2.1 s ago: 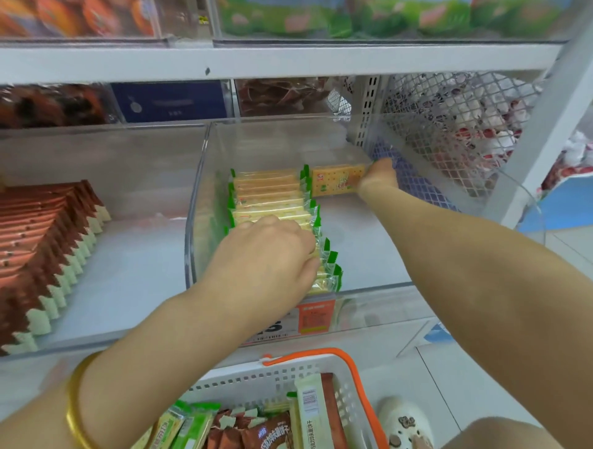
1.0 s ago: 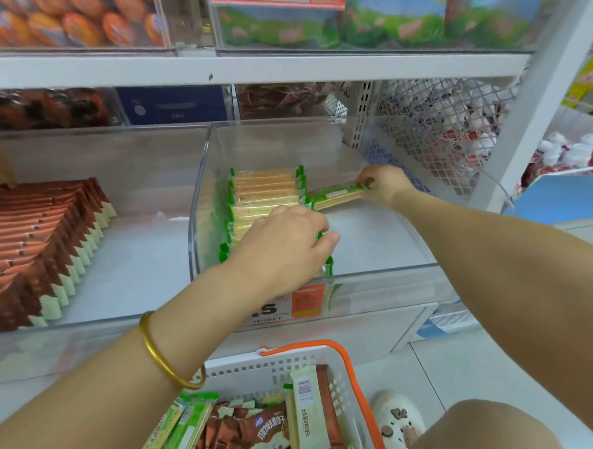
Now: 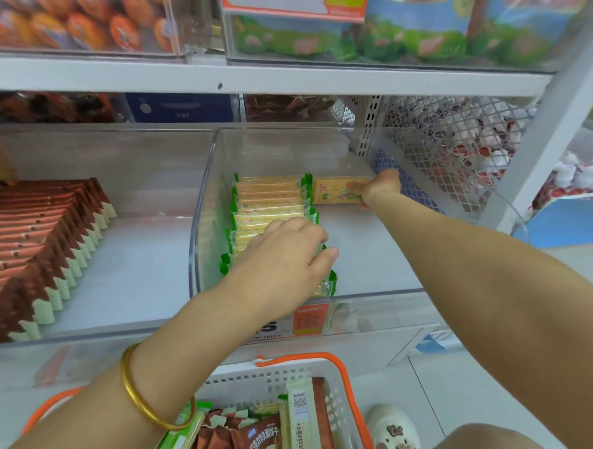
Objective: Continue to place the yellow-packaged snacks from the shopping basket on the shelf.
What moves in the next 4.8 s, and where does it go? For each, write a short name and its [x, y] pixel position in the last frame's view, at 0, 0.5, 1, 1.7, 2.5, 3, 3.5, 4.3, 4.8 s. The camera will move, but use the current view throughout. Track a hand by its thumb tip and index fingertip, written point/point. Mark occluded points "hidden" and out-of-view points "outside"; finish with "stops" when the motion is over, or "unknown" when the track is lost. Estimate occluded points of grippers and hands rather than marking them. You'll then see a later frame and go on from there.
yellow cracker packet with green ends: [341, 190] [343, 193] [337, 192] [342, 190] [341, 203] stops
yellow cracker packet with green ends: [183, 431] [183, 431] [183, 431] [183, 431] [208, 436] [223, 439] [241, 423] [271, 422] [378, 182]
left hand: [335, 244]/[328, 232] [330, 251]/[324, 240] [343, 250]/[334, 238] [347, 249]/[341, 234] outside outside/[199, 447] outside/[220, 434] outside/[266, 439] [299, 266]/[279, 237]
right hand: [343, 183]/[375, 178] [353, 179]/[373, 178] [341, 185]/[379, 171] [350, 185]/[385, 172] [265, 437]/[258, 433] [257, 419]/[245, 395] [262, 410]/[249, 407] [299, 418]/[288, 387] [400, 190]/[409, 174]

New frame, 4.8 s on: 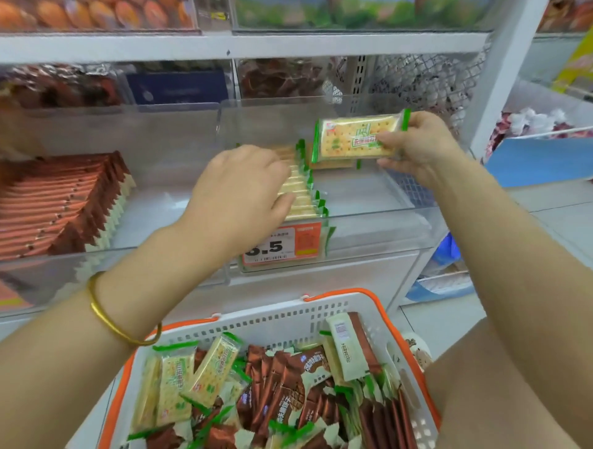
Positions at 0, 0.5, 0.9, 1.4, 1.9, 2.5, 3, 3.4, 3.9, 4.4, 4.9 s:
yellow cracker packet with green ends: [359, 137] [334, 157] [333, 158] [329, 162] [329, 162] [329, 162] hidden hidden hidden hidden hidden
yellow cracker packet with green ends: [213, 370] [213, 370] [213, 370] [218, 363] [223, 356] [296, 335] [345, 160] [333, 165] stops
yellow cracker packet with green ends: [175, 384] [175, 384] [175, 384] [175, 384] [175, 384] [175, 384] [175, 384] [175, 384] [175, 384] [175, 384] [179, 396]
left hand: [296, 185]/[279, 175] [302, 190]/[284, 204] [302, 193]/[289, 197] [248, 357]/[243, 355] [224, 367]/[206, 344] [302, 330]/[296, 300] [318, 220]/[294, 203] [319, 222]/[298, 211] [318, 222]/[307, 199] [233, 405]/[243, 381] [185, 368]/[181, 338]
right hand: [376, 138]/[384, 126] [342, 157]/[357, 145] [346, 152]/[373, 138] [272, 282]/[273, 280] [282, 355]/[279, 351] [302, 323]/[301, 309] [353, 158]/[358, 149] [349, 155]/[351, 140] [353, 147]/[360, 124] [257, 360]/[257, 356] [266, 365]/[267, 362]

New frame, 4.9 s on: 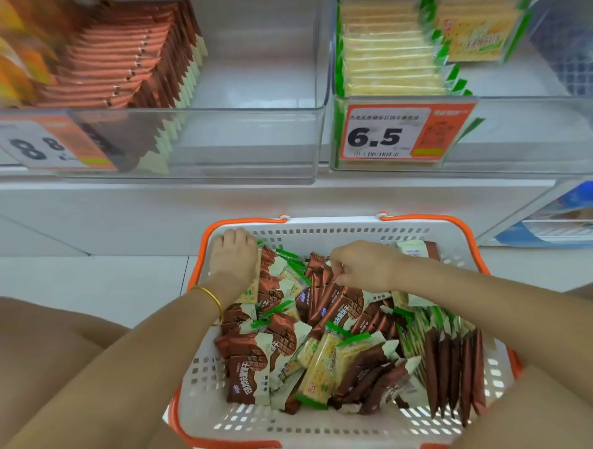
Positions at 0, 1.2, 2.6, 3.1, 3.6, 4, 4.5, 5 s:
yellow cracker packet with green ends: [246, 282] [572, 75] [486, 42] [486, 42] [486, 42] [486, 42] hidden hidden
yellow cracker packet with green ends: [231, 275] [231, 275] [231, 275] [245, 273] [255, 271] [368, 277] [584, 2] [478, 49]
left hand: [252, 260]/[249, 233] [549, 56]/outside [313, 267]/[300, 272] [226, 259]/[227, 238] [263, 260]/[257, 222] [368, 261]/[370, 228] [516, 43]/outside [480, 74]/[440, 86]
right hand: [336, 274]/[336, 271] [577, 90]/outside [335, 229]/[342, 225] [326, 274]/[328, 275] [319, 260]/[314, 235] [402, 236]/[394, 234] [587, 7]/outside [491, 46]/[503, 16]

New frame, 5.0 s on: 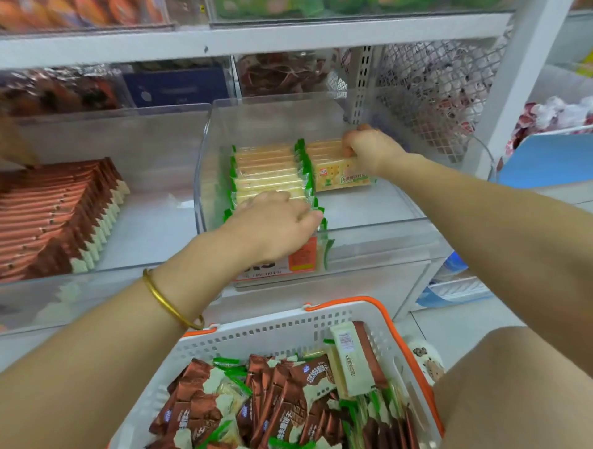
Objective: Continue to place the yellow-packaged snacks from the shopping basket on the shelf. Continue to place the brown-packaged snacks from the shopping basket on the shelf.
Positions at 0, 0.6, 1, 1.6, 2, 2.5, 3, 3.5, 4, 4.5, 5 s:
brown chocolate waffle packet: [358, 356] [358, 356] [358, 356] [350, 350] [298, 382] [263, 381] [248, 368] [97, 357] [152, 177] [156, 173] [154, 171]
left hand: [320, 211]/[311, 209] [295, 262]/[298, 257] [242, 382]/[239, 385] [264, 380]/[268, 380] [259, 365]/[248, 322] [244, 358]/[249, 347] [245, 378]/[241, 363] [94, 356]/[105, 337] [61, 227]/[53, 228] [52, 227]/[83, 224] [48, 231]/[75, 228]
right hand: [348, 171]/[350, 152] [336, 154]/[342, 138] [315, 348]/[309, 353] [358, 360]/[349, 367] [316, 377]/[303, 371] [291, 366]/[286, 354] [259, 375]/[255, 344] [109, 337]/[93, 260] [137, 175]/[147, 160] [164, 169]/[150, 139] [158, 164]/[141, 135]

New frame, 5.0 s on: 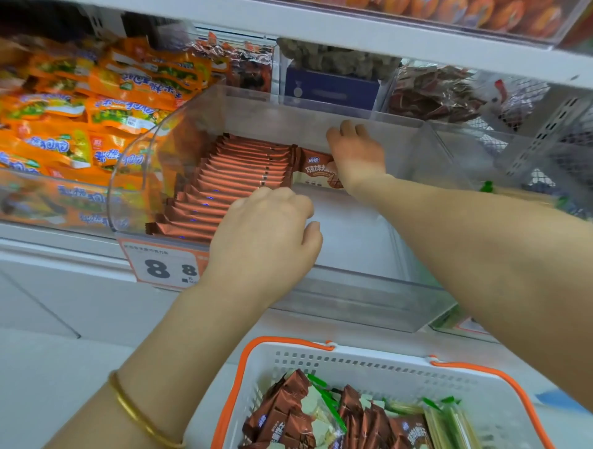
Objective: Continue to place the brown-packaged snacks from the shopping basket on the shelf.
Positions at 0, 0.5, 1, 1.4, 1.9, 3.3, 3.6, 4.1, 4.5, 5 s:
brown chocolate waffle packet: [328, 170] [330, 172] [344, 182] [344, 182] [344, 182] hidden hidden hidden hidden hidden
brown chocolate waffle packet: hidden outside outside outside [404, 436] [325, 172] [325, 172] stops
left hand: [316, 217]/[304, 215] [337, 223]/[323, 224] [374, 438]/[353, 441] [395, 448]/[373, 442] [388, 416]/[386, 400] [317, 223]/[308, 207] [312, 217]/[308, 206] [313, 211]/[309, 207] [351, 316]/[340, 305] [383, 426]/[381, 406]
right hand: [340, 165]/[335, 133] [343, 176]/[337, 165] [411, 437]/[394, 425] outside [415, 432]/[408, 408] [332, 167]/[336, 140] [335, 163]/[339, 142] [336, 160]/[340, 145] [394, 305]/[392, 303] outside/[369, 433]

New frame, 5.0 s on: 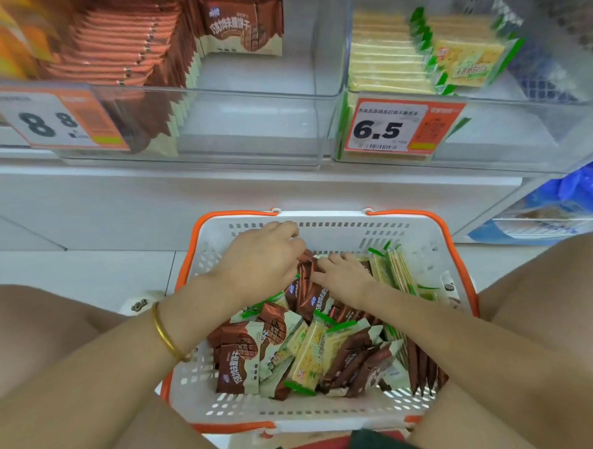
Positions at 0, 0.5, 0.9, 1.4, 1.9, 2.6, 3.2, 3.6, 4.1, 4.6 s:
brown chocolate waffle packet: [317, 296] [307, 276] [281, 213] [233, 16] [226, 22] [232, 23] [229, 19] [239, 29] stops
brown chocolate waffle packet: [356, 277] [356, 277] [356, 277] [356, 277] [356, 277] [356, 277] [356, 277] [356, 277] [349, 278] [344, 276]
left hand: [298, 248]/[302, 239] [301, 263]/[303, 242] [262, 191]/[271, 171] [163, 53]/[165, 59] [164, 57]/[175, 72] [156, 38]/[167, 51] [159, 43]/[168, 50] [247, 187]/[249, 188] [293, 253]/[290, 258] [296, 252]/[296, 243]
right hand: [336, 286]/[316, 275] [318, 271]/[312, 261] [286, 207]/[287, 189] [250, 10]/outside [240, 24]/outside [240, 19]/outside outside [297, 195]/[289, 189] [362, 298]/[335, 250] [333, 270]/[339, 258]

